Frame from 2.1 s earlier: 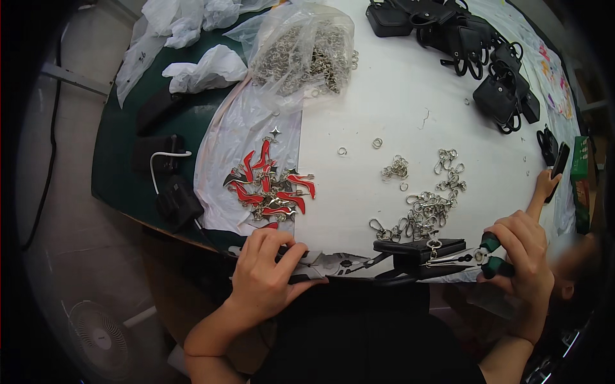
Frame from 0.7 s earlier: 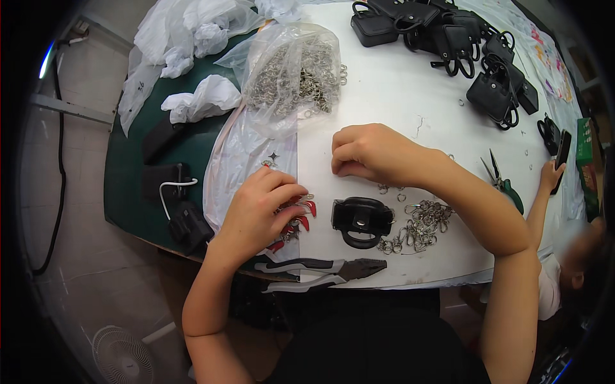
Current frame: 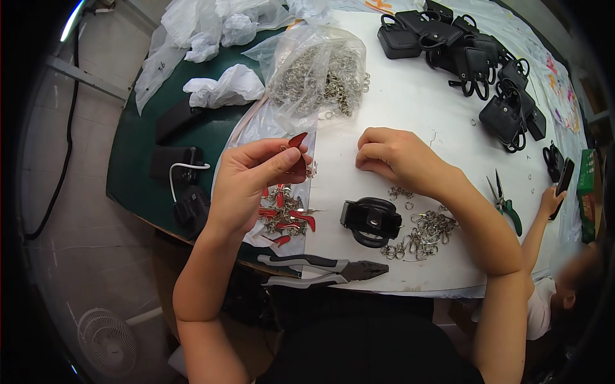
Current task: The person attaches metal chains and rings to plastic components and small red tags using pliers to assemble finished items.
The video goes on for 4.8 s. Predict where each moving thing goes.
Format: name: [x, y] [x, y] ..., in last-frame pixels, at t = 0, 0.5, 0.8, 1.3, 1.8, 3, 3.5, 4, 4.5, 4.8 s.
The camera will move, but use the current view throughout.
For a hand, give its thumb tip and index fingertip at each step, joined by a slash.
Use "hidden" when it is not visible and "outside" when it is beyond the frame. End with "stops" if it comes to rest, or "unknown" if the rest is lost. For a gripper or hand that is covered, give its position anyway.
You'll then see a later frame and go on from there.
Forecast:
black mini handbag: [371, 220] [371, 220] [371, 220] [371, 220] [373, 223] [366, 256] [370, 259] [369, 260] [365, 251] [361, 260]
red high-heel charm: [298, 156] [314, 148] [326, 157] [327, 161] [402, 181] hidden hidden hidden hidden hidden
small silver jump ring: hidden [350, 182] [349, 191] [350, 190] hidden hidden [374, 229] [376, 228] [377, 235] [377, 239]
left hand: [290, 150]/[303, 148] [300, 143]/[318, 143] [311, 152]/[329, 149] [312, 155]/[330, 151] [373, 270]/[362, 244] [368, 245]/[361, 213] [368, 244]/[361, 225] [369, 246]/[365, 225] [367, 235]/[361, 216] [364, 242]/[355, 228]
right hand: [368, 169]/[364, 165] [358, 186]/[350, 173] [357, 190]/[356, 174] [359, 189]/[360, 178] [401, 178]/[400, 169] [381, 239]/[379, 231] [378, 239]/[377, 225] [374, 239]/[378, 223] [370, 231]/[374, 224] [383, 238]/[378, 233]

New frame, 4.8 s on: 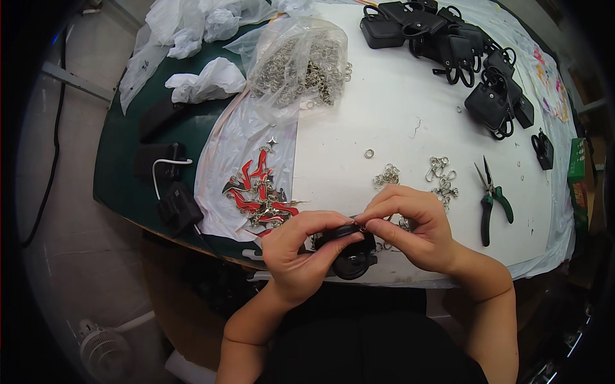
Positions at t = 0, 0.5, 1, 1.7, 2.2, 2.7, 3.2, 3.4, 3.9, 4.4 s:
grey-handled combination pliers: [262, 264] [262, 264] [290, 278] [317, 278] [301, 267] [279, 255] [276, 263] [275, 264] [282, 261] [301, 265]
green-handled needle-nose pliers: [491, 192] [491, 192] [491, 192] [491, 192] [491, 192] [497, 202] [419, 263] [418, 269] [418, 258] [459, 242]
black mini handbag: [348, 252] [348, 233] [387, 218] [381, 240] [372, 238] [351, 220] [345, 231] [338, 229] [338, 221] [387, 223]
red high-heel charm: hidden hidden hidden hidden [404, 257] [387, 241] [386, 252] [381, 253] [383, 243] [429, 228]
small silver jump ring: [363, 229] [364, 236] [406, 252] [389, 281] [372, 271] [353, 258] [348, 268] [347, 270] [354, 259] [406, 241]
left hand: [350, 233]/[339, 217] [348, 268]/[331, 249] [277, 294]/[263, 283] [302, 307]/[274, 283] [294, 280]/[265, 257] [272, 266]/[261, 232] [273, 271]/[253, 242] [275, 270]/[257, 241] [289, 267]/[264, 237] [307, 275]/[292, 248]
right hand: [369, 228]/[364, 222] [369, 243]/[375, 233] [406, 253]/[419, 244] [395, 282]/[403, 274] [454, 230]/[481, 185] [483, 229]/[499, 192] [427, 277]/[447, 226] [417, 288]/[439, 237] [416, 281]/[434, 231] [456, 266]/[477, 220]

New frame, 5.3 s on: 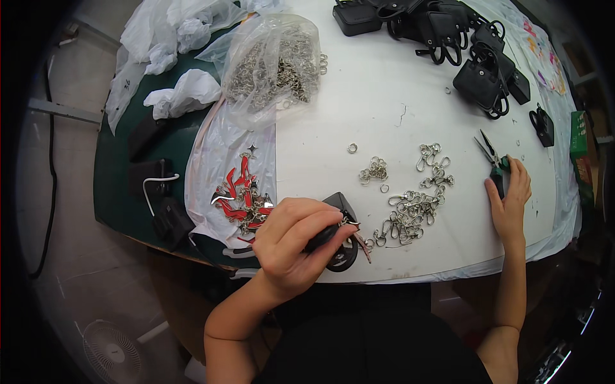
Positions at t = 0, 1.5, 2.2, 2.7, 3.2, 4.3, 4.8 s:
black mini handbag: [336, 228] [330, 259] [217, 300] hidden hidden hidden hidden
black mini handbag: [478, 85] [478, 85] [478, 85] [478, 85] [478, 85] [483, 86] [431, 167]
red high-heel charm: [361, 245] [321, 314] hidden hidden hidden hidden hidden
silver clasp with chain: hidden hidden hidden hidden [406, 157] [492, 142] [470, 193]
small silver jump ring: [344, 221] [331, 287] hidden hidden hidden hidden hidden
small silver jump ring: [384, 188] [384, 188] [397, 176] [419, 171] [441, 165] [511, 138] [454, 200]
left hand: [347, 230]/[333, 213] [312, 294]/[295, 288] [220, 313]/[215, 292] [415, 163]/[412, 144] [401, 164]/[398, 157] [492, 112]/[461, 64] [423, 206]/[430, 115]
right hand: [492, 180]/[512, 158] [474, 35]/[415, 21] [401, 182]/[403, 177] [471, 140]/[465, 130] [440, 169]/[434, 163] [504, 139]/[505, 135] [447, 199]/[454, 193]

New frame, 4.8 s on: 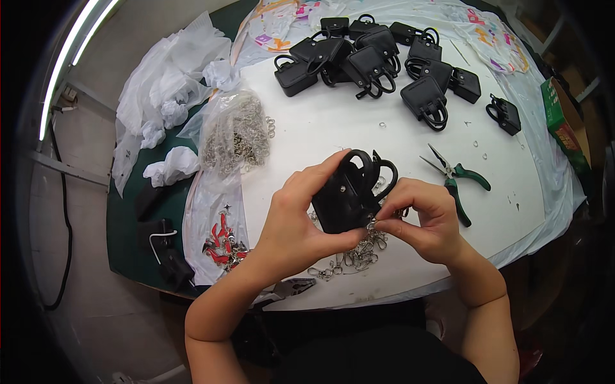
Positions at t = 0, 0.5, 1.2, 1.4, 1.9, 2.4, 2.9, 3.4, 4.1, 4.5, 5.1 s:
grey-handled combination pliers: [279, 291] [279, 291] [285, 287] [285, 287] [238, 283] [267, 298] [257, 292] [249, 286] [246, 297] [244, 298] [250, 298]
green-handled needle-nose pliers: [453, 176] [453, 176] [453, 176] [453, 176] [453, 176] [453, 176] [448, 178] [436, 204] [350, 279] [346, 283] [356, 278]
black mini handbag: [346, 200] [333, 216] [338, 250] [333, 259] [313, 262] [303, 281] [308, 276] [298, 272] [284, 276] [283, 281] [294, 286]
silver clasp with chain: [400, 213] hidden hidden hidden [366, 246] [343, 263] [322, 276] [317, 274] [319, 280] [345, 269] [376, 253]
small silver jump ring: [373, 224] hidden hidden hidden hidden hidden [317, 280] [309, 280] [300, 290] [300, 290] [308, 290]
left hand: [356, 234]/[346, 154] [343, 239]/[331, 175] [294, 303]/[274, 295] [291, 299]/[268, 294] [246, 295]/[223, 297] [251, 315]/[232, 302] [244, 305]/[229, 290] [243, 296]/[228, 275] [238, 303]/[223, 283] [236, 303]/[219, 282] [251, 303]/[229, 283]
right hand: [377, 223]/[382, 217] [367, 227]/[371, 219] [364, 247]/[361, 242] [356, 245]/[354, 239] [341, 255]/[337, 250] [320, 291]/[323, 286] [436, 202]/[452, 167] [435, 234]/[433, 202] [377, 288]/[359, 245] [373, 296]/[361, 254] [386, 288]/[373, 249]

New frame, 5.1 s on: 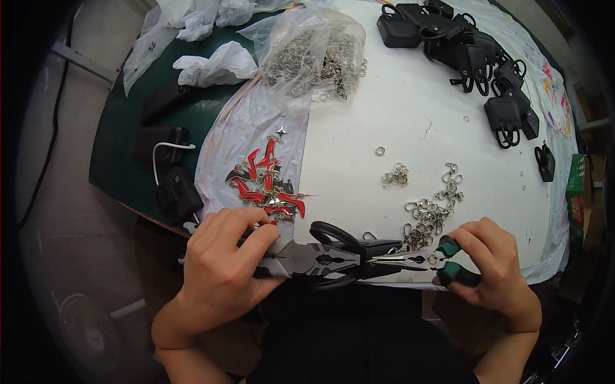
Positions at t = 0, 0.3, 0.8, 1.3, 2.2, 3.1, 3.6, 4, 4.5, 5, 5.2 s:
grey-handled combination pliers: [290, 259] [318, 269] [254, 255] stops
green-handled needle-nose pliers: [430, 260] [470, 250] [503, 195] stops
black mini handbag: [363, 255] [409, 240] [340, 212] [355, 218] [355, 218] [355, 218] [355, 218] [355, 218] [353, 223] [352, 245] [352, 247]
red high-heel charm: hidden hidden hidden hidden [273, 150] [292, 200] [298, 190] [381, 175] [414, 214] [404, 223] hidden
silver clasp with chain: [434, 238] [445, 235] [374, 212] [378, 245] [378, 245] [378, 245] [378, 245] [378, 245] hidden hidden hidden
small silver jump ring: [366, 261] [415, 251] hidden hidden hidden hidden hidden hidden hidden hidden hidden
small silver jump ring: hidden hidden hidden hidden hidden [342, 184] [355, 170] [426, 143] [395, 230] [382, 226] [378, 225]
left hand: [285, 264]/[270, 235] [320, 278]/[309, 251] [338, 231]/[341, 179] [294, 212]/[294, 165] [274, 159]/[276, 147] [311, 204]/[316, 194] [321, 205]/[308, 183] [330, 228]/[318, 207] [333, 234]/[329, 220] [343, 227]/[344, 201] [347, 234]/[343, 206]
right hand: [440, 276]/[453, 235] [470, 270]/[489, 230] [496, 210]/[510, 191] [389, 157]/[393, 148] [391, 162]/[383, 156] [354, 194]/[350, 181] [371, 173]/[360, 166] [433, 148]/[424, 142] [395, 231]/[392, 220] [377, 239]/[379, 230] [371, 232]/[373, 224]

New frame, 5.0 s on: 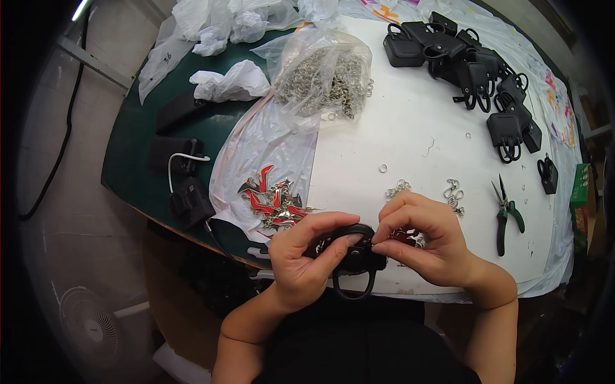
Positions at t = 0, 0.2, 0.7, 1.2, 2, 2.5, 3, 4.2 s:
grey-handled combination pliers: [263, 261] [263, 261] [263, 261] [263, 261] [263, 261] [263, 261] [263, 261] [309, 256]
black mini handbag: [356, 255] [355, 257] [358, 258] [364, 255] [358, 256] [346, 212] [354, 219] hidden
red high-heel charm: [404, 235] hidden hidden hidden [387, 230] hidden hidden hidden
small silver jump ring: [383, 238] [379, 237] [369, 234] [370, 240] [366, 229] [370, 236] [377, 237] hidden
left hand: [348, 238]/[349, 214] [351, 245]/[348, 219] [353, 245]/[347, 222] [359, 251]/[357, 232] [363, 246]/[355, 227] [356, 240]/[364, 234] [365, 239]/[369, 231] [300, 278]/[286, 264]
right hand: [378, 250]/[381, 241] [373, 243]/[376, 236] [371, 242]/[369, 226] [372, 247]/[371, 234] [369, 239]/[366, 225] [376, 241]/[385, 233] [383, 243]/[392, 241] unknown

